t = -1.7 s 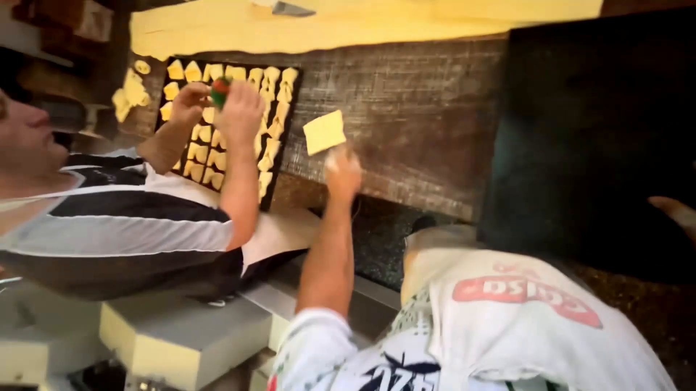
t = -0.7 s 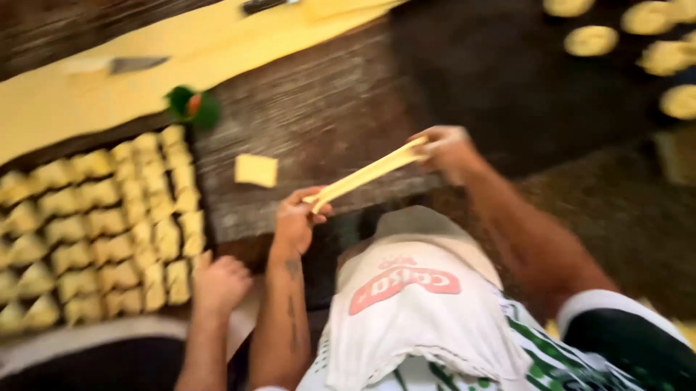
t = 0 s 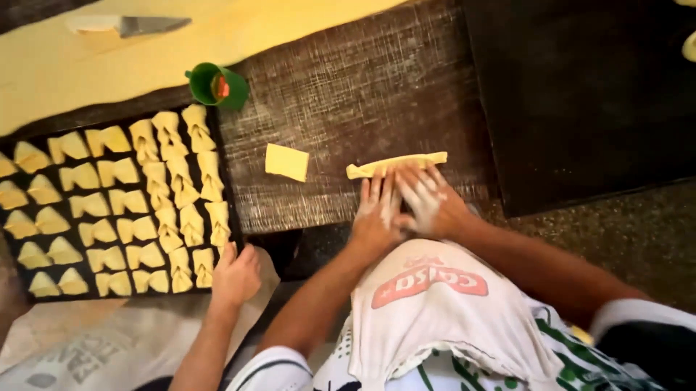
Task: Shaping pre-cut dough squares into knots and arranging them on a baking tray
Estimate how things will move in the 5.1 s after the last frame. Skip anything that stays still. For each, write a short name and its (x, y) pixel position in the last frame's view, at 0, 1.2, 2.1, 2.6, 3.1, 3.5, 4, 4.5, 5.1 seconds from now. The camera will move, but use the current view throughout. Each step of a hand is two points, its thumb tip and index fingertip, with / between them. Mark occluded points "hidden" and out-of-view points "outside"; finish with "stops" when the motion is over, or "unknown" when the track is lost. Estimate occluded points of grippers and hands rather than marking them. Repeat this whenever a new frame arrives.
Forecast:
dough piece (square shaped into a knot): (397, 164) (515, 204) outside outside stops
dough piece (square shaped into a knot): (287, 162) (287, 162) (287, 162) (287, 162) (287, 160) (309, 155) (416, 189) (403, 154) (383, 115)
left hand: (415, 218)/(401, 178) (503, 188)/(489, 178) (686, 132)/(671, 116) (653, 127)/(628, 117) (331, 163)/(323, 154) (311, 157)/(296, 153) (404, 202)/(400, 184) (366, 173)/(362, 168) unknown
right hand: (391, 229)/(394, 176) (532, 171)/(524, 164) outside (693, 72)/outside unknown

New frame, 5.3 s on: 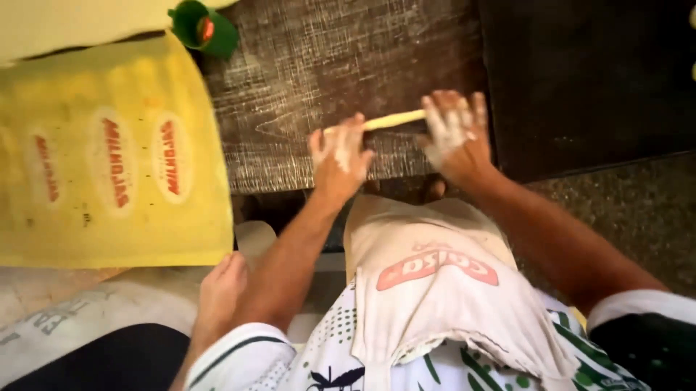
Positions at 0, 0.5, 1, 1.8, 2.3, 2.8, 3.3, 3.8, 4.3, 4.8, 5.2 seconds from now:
dough piece (square shaped into a knot): (389, 121) (449, 129) (539, 172) outside outside outside outside outside outside outside hidden
left hand: (373, 159)/(359, 120) (378, 156)/(370, 143) (505, 152)/(512, 147) (688, 139)/(678, 118) outside/(695, 111) outside outside/(685, 34) outside/(693, 73) outside/(694, 126) (595, 212)/(577, 207) (422, 227)/(415, 223)
right hand: (415, 138)/(422, 101) (496, 87)/(514, 87) (525, 171)/(530, 145) outside outside outside outside outside outside outside unknown

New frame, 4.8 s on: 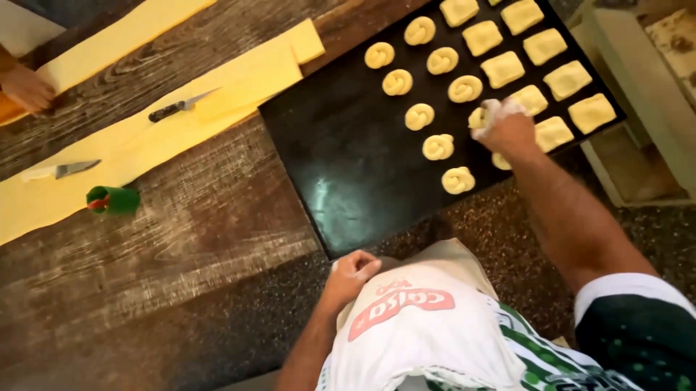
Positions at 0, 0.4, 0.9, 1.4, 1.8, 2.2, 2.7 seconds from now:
left hand: (379, 264)/(376, 263) (263, 309)/(266, 307) (87, 381)/(120, 341) outside outside outside outside

